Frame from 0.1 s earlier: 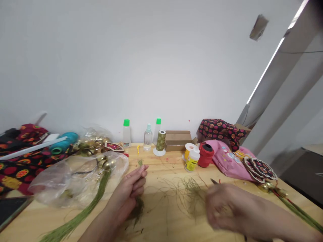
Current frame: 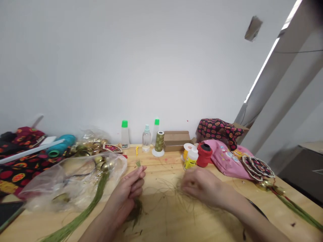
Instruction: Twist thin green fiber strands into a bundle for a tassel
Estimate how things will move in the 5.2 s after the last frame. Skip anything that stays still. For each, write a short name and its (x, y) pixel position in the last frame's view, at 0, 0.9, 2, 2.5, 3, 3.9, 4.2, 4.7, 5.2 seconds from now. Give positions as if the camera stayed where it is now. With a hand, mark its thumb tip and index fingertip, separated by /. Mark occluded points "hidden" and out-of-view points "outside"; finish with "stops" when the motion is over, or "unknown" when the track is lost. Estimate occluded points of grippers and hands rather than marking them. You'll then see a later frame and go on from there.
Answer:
green fiber bundle: (137, 202) (139, 200) (139, 201) (138, 201) (138, 201) (152, 185) (151, 186) (151, 191) (151, 192)
left hand: (142, 168)/(146, 169) (147, 168)/(150, 171) (147, 168)/(149, 170) (146, 168)/(148, 171) (146, 169)/(148, 170) (156, 171)/(163, 168) (155, 173)/(161, 174) (159, 175)/(158, 187) (159, 174)/(160, 185)
right hand: (187, 186)/(185, 193) (167, 174)/(165, 179) (168, 178)/(166, 182) (168, 176)/(166, 179) (168, 179)/(165, 183) (158, 172)/(158, 176) (158, 174)/(154, 177) (159, 174)/(158, 181) (161, 170)/(159, 182)

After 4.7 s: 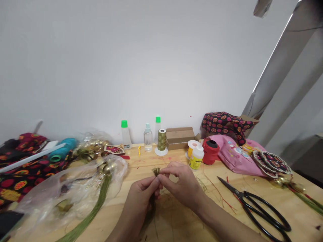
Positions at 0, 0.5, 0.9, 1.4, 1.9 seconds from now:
right hand: (162, 176)/(161, 184) (164, 172)/(162, 185) (164, 170)/(162, 182) (162, 177)/(163, 193) (164, 172)/(161, 188)

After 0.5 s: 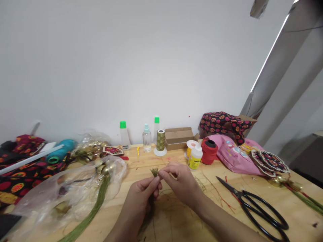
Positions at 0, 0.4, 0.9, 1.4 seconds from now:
left hand: (160, 177)/(162, 189) (162, 179)/(162, 191) (164, 182)/(162, 196) (162, 181)/(164, 192)
right hand: (162, 172)/(160, 186) (162, 170)/(160, 183) (160, 177)/(162, 193) (162, 172)/(160, 189)

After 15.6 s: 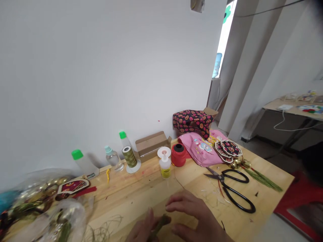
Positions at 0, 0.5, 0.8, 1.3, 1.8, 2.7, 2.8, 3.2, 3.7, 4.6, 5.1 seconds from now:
green fiber bundle: hidden hidden (162, 241) (158, 237) (158, 233) (152, 224) (155, 221) (153, 214) (149, 211) (150, 218) (150, 208)
right hand: (171, 232)/(164, 212) (178, 213)/(165, 211) (166, 229)/(155, 229) (158, 240)/outside (166, 224)/(163, 236) (168, 222)/(165, 230) (166, 221)/(162, 228) (159, 218)/(160, 236) (163, 205)/(156, 205) (159, 209)/(153, 219) (156, 210)/(150, 220)

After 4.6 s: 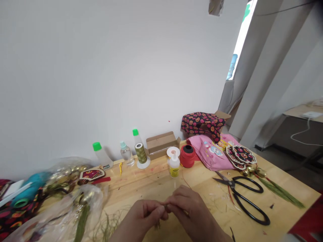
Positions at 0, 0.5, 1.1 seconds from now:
green fiber bundle: (161, 210) (161, 201) (152, 195)
left hand: (166, 208)/(169, 222) (156, 191)/(159, 189) (144, 188)/(144, 180)

